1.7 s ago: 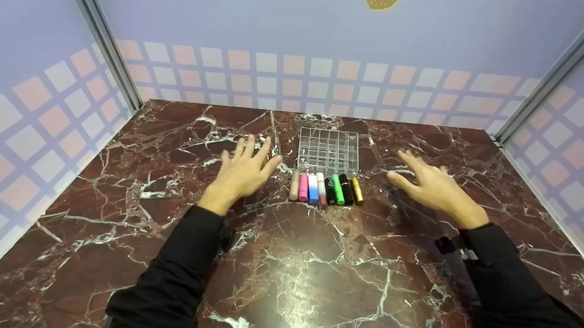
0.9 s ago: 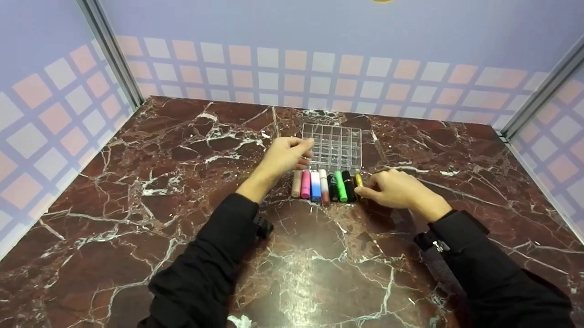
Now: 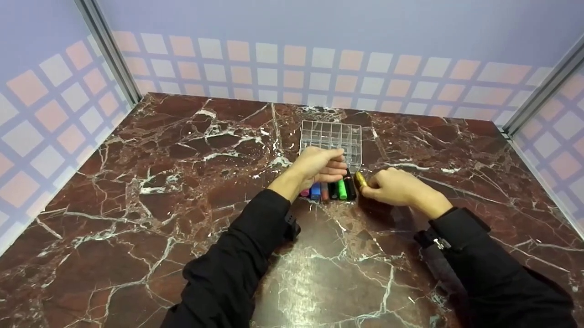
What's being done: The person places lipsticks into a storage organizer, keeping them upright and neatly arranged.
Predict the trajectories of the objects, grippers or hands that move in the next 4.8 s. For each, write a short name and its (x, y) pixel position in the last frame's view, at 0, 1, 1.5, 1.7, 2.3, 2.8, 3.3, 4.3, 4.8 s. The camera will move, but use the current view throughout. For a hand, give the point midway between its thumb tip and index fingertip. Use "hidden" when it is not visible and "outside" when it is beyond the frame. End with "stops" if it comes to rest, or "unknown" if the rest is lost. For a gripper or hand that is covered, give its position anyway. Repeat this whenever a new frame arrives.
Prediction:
gold lipstick: (361, 182) (354, 149) (352, 147) (351, 147) (355, 135) (363, 126) (361, 129) (358, 136) hidden
left hand: (341, 152) (350, 131) (348, 130) (346, 129) (353, 118) (362, 109) (363, 112) (359, 120) (357, 124)
right hand: (368, 188) (355, 159) (349, 159) (349, 159) (351, 148) (357, 135) stops

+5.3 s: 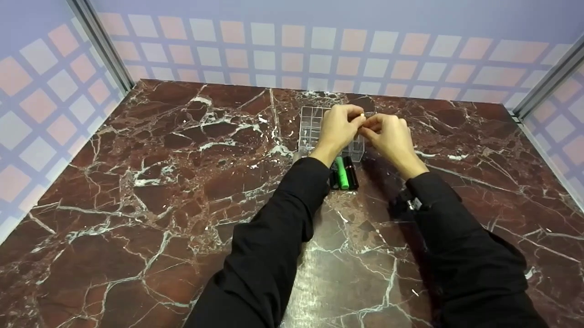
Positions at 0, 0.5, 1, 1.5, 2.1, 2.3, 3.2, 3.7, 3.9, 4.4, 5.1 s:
black lipstick with thin metal band: (350, 173) (350, 173) (350, 173) (350, 173) (350, 173) (350, 173) (352, 174) (354, 173) (353, 173) (353, 156) (356, 142)
left hand: (360, 111) (360, 110) (359, 110) (350, 108) (337, 107) (338, 113) (349, 125) (352, 132) (353, 133) (353, 125) (353, 124)
right hand: (357, 125) (359, 126) (358, 126) (360, 130) (350, 174) (351, 180) (358, 189) (359, 186) (359, 185) (361, 172) (360, 160)

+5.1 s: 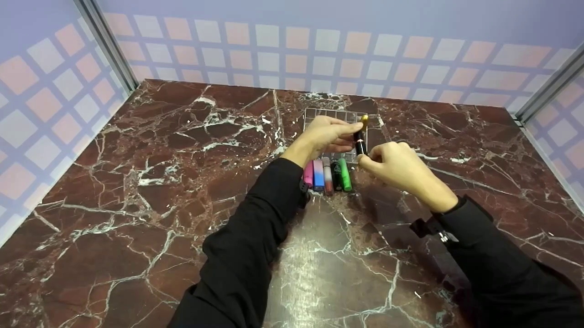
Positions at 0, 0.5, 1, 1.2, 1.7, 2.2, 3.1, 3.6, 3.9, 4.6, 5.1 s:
black lipstick with thin metal band: (360, 144) (360, 144) (358, 147) (358, 147) (360, 143) (364, 136) (367, 135) (359, 129) (355, 128) (352, 124) (349, 115)
left hand: (357, 126) (357, 127) (357, 128) (358, 129) (358, 126) (363, 120) (366, 114) (357, 108) (353, 105) (349, 100) (349, 95)
right hand: (363, 162) (361, 161) (358, 163) (358, 163) (358, 159) (362, 152) (364, 150) (358, 145) (354, 142) (351, 138) (348, 146)

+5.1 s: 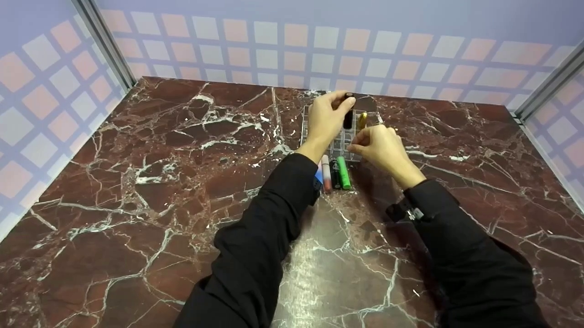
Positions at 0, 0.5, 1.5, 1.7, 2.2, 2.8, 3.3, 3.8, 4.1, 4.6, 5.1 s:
left hand: (348, 93) (352, 94) (353, 106) (353, 107) (352, 110) (352, 109) (350, 108) (347, 111) (345, 113) stops

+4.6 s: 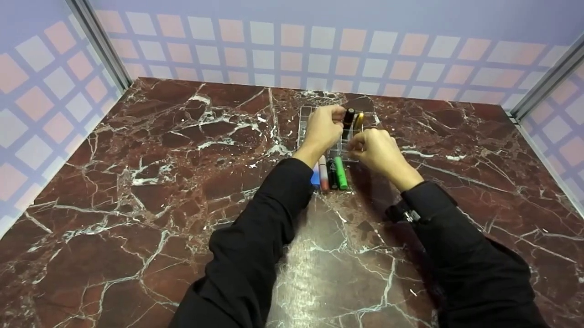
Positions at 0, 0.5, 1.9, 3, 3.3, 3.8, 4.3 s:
green lipstick: (340, 173) (340, 173) (343, 173) (351, 174) (350, 174) (350, 168) (354, 147)
left hand: (339, 115) (339, 114) (349, 143) (355, 148) (355, 148) (353, 137) (342, 120)
right hand: (346, 149) (342, 150) (348, 185) (355, 189) (353, 189) (355, 182) (360, 168)

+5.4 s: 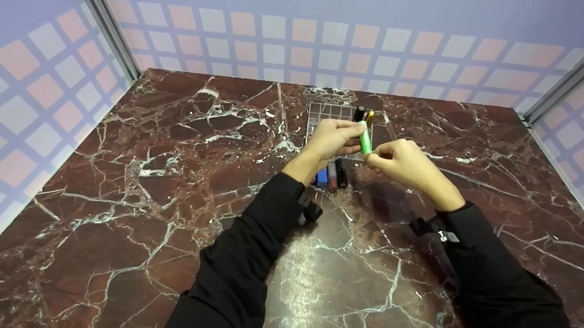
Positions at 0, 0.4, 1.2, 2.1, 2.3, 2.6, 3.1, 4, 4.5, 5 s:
green lipstick: (365, 138) (364, 139) (359, 138) (351, 129) (350, 126) (348, 124) (342, 120) (344, 104) (347, 106) (349, 110)
left hand: (362, 124) (361, 125) (357, 123) (350, 113) (349, 111) (346, 108) (340, 103) (341, 86) (347, 90) (350, 94)
right hand: (366, 159) (364, 160) (359, 156) (350, 145) (350, 143) (349, 143) (346, 143) (357, 145) stops

